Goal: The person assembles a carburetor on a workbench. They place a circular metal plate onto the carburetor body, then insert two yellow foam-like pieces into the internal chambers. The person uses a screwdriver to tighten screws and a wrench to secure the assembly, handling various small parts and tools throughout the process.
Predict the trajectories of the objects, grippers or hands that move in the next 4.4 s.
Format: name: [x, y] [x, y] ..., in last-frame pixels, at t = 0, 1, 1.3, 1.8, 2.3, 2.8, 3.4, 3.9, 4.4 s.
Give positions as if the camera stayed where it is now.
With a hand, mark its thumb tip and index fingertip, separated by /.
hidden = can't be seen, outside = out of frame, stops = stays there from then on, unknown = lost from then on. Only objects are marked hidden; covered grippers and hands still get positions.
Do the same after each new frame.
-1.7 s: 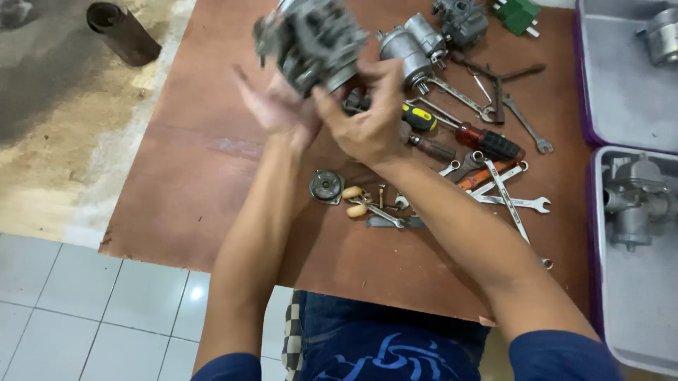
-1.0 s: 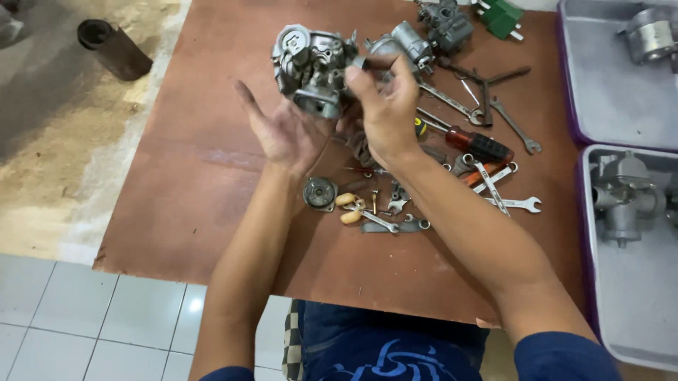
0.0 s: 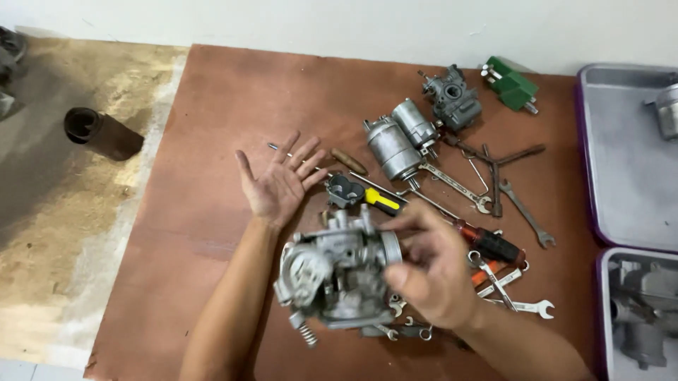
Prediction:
grey metal carburetor body: [339, 275] [326, 178] [304, 168] [287, 169] [286, 164] [288, 165] [290, 167] [297, 174] [301, 174]
round metal cover plate: [314, 297] [314, 297] [314, 297] [314, 297] [314, 297] [319, 307] [335, 235] [337, 202] [337, 211]
left hand: [235, 154]/[296, 131] [236, 154]/[303, 133] [241, 168]/[305, 135] [253, 155]/[277, 148] [241, 159]/[277, 150] [243, 164]/[286, 150] [241, 167]/[283, 158] [249, 174]/[290, 161] [253, 177]/[292, 164]
right hand: [383, 271]/[381, 220] [346, 178]/[360, 154] [325, 157]/[339, 148] [347, 156]/[346, 141] [357, 230]/[355, 215] [326, 323]/[313, 281] [334, 258]/[331, 212] [326, 216]/[335, 182] [331, 224]/[336, 197]

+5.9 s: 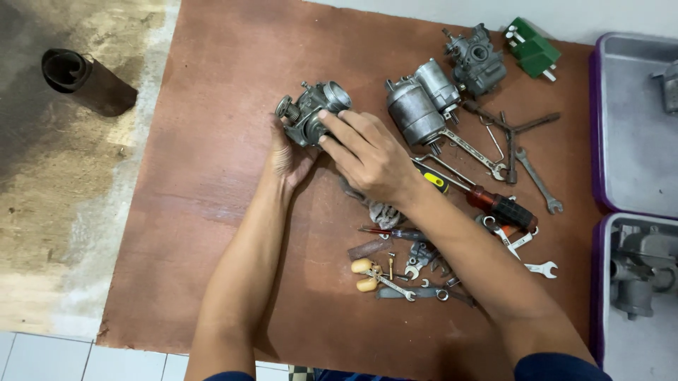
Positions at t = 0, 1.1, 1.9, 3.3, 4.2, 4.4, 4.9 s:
round metal cover plate: [319, 127] [320, 130] [358, 131] [320, 129] [325, 125] stops
left hand: [269, 120]/[305, 109] [268, 120]/[305, 105] [264, 112]/[304, 99] [270, 118]/[307, 104] [303, 123]/[309, 96] [311, 123]/[309, 102] [314, 117]/[306, 99]
right hand: [326, 147]/[318, 134] [328, 143]/[321, 139] [383, 141]/[367, 115] [331, 142]/[327, 142] [330, 140]/[329, 134] [329, 139]/[329, 124] [335, 131]/[350, 105]

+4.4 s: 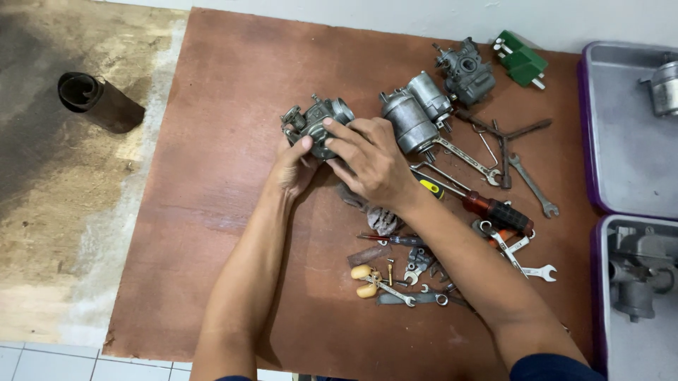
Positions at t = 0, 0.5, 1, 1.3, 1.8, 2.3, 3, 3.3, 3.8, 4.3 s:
grey metal carburetor body: [317, 126] [317, 124] [316, 131] [322, 157] [342, 206] [347, 219] [345, 226] [344, 230] [337, 227] [334, 226]
round metal cover plate: [322, 139] [326, 138] [326, 147] [332, 170] [353, 208] [357, 213] [355, 220] [355, 224] [339, 225] [336, 223]
left hand: [311, 140]/[308, 121] [313, 134]/[305, 118] [317, 155]/[307, 121] [314, 170]/[308, 143] [335, 192]/[325, 194] [355, 195]/[339, 223] [352, 206]/[326, 228] [350, 211]/[316, 240] [344, 210]/[321, 226] [337, 208]/[318, 229]
right hand: [327, 153]/[325, 139] [332, 146]/[345, 122] [336, 156]/[348, 139] [342, 182]/[355, 163] [365, 219]/[365, 181] [368, 219]/[367, 191] [367, 226]/[366, 198] [365, 231]/[365, 203] [397, 213]/[383, 200] [414, 250]/[417, 252]

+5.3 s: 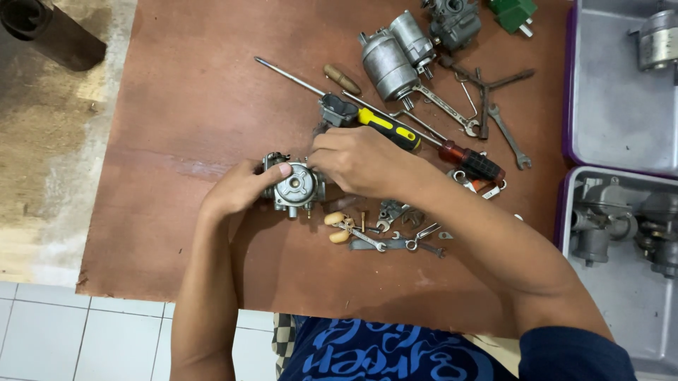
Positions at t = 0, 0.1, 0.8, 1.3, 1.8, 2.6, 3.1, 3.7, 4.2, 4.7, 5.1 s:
brown wooden-handled screwdriver: [420, 173] [420, 173] [420, 173] [420, 173] [420, 173] hidden hidden hidden [422, 169] [457, 144] [383, 121]
dirty grey-brown rag: [365, 190] [365, 190] [365, 190] [365, 190] [365, 190] [365, 190] [362, 150] [403, 145] [388, 159] stops
right hand: [313, 162]/[319, 165] [313, 159]/[323, 166] [320, 173]/[309, 164] [316, 171]/[310, 170] [319, 174]/[317, 171] [320, 176]/[313, 171] [355, 165]/[353, 138] [407, 145]/[405, 135] [422, 186]/[437, 176] [438, 150]/[446, 135] [402, 129]/[407, 97]

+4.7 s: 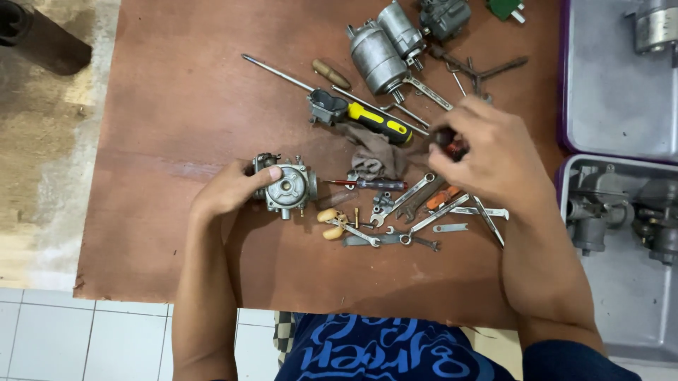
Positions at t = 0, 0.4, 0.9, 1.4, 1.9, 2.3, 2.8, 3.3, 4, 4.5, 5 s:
brown wooden-handled screwdriver: [445, 140] [365, 119] [323, 140] [315, 156] [315, 166] [314, 167] [307, 166] [307, 171] hidden hidden hidden
right hand: [429, 145]/[436, 130] [390, 125]/[393, 93] [339, 152]/[334, 125] [328, 168]/[314, 145] [326, 179]/[310, 159] [321, 178]/[306, 157] [305, 173]/[293, 152] [299, 176]/[288, 156] [298, 177]/[280, 160] stops

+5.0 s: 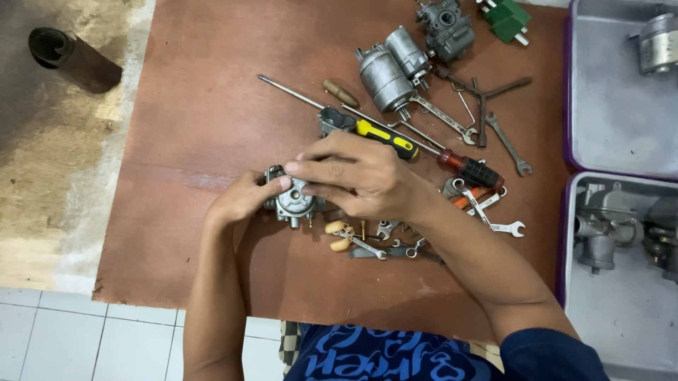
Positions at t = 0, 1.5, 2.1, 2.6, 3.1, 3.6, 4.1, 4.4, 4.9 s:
grey metal carburetor body: [293, 196] [296, 201] [278, 180] [297, 175] [309, 176] stops
round metal cover plate: [296, 196] [301, 206] [290, 188] [313, 185] [325, 188] stops
brown wooden-handled screwdriver: hidden [343, 190] [369, 183] [390, 187] [399, 199] [384, 200] [384, 202] [389, 210] [389, 211]
small metal screw: hidden [320, 189] [308, 172] [329, 173] [338, 175] stops
left hand: [287, 185]/[277, 199] [293, 198]/[282, 189] [282, 179]/[261, 168] [313, 174]/[277, 169] [330, 179]/[284, 167] [327, 194]/[290, 164] [330, 199]/[295, 164] [328, 204]/[294, 167] [326, 198]/[290, 169]
right hand: [306, 191]/[288, 174] [340, 195]/[333, 174] [368, 193]/[379, 173] [387, 195]/[388, 175] [402, 213]/[400, 190] [391, 215]/[385, 200] [390, 211]/[389, 195] [386, 216]/[386, 196] [383, 213]/[385, 197]

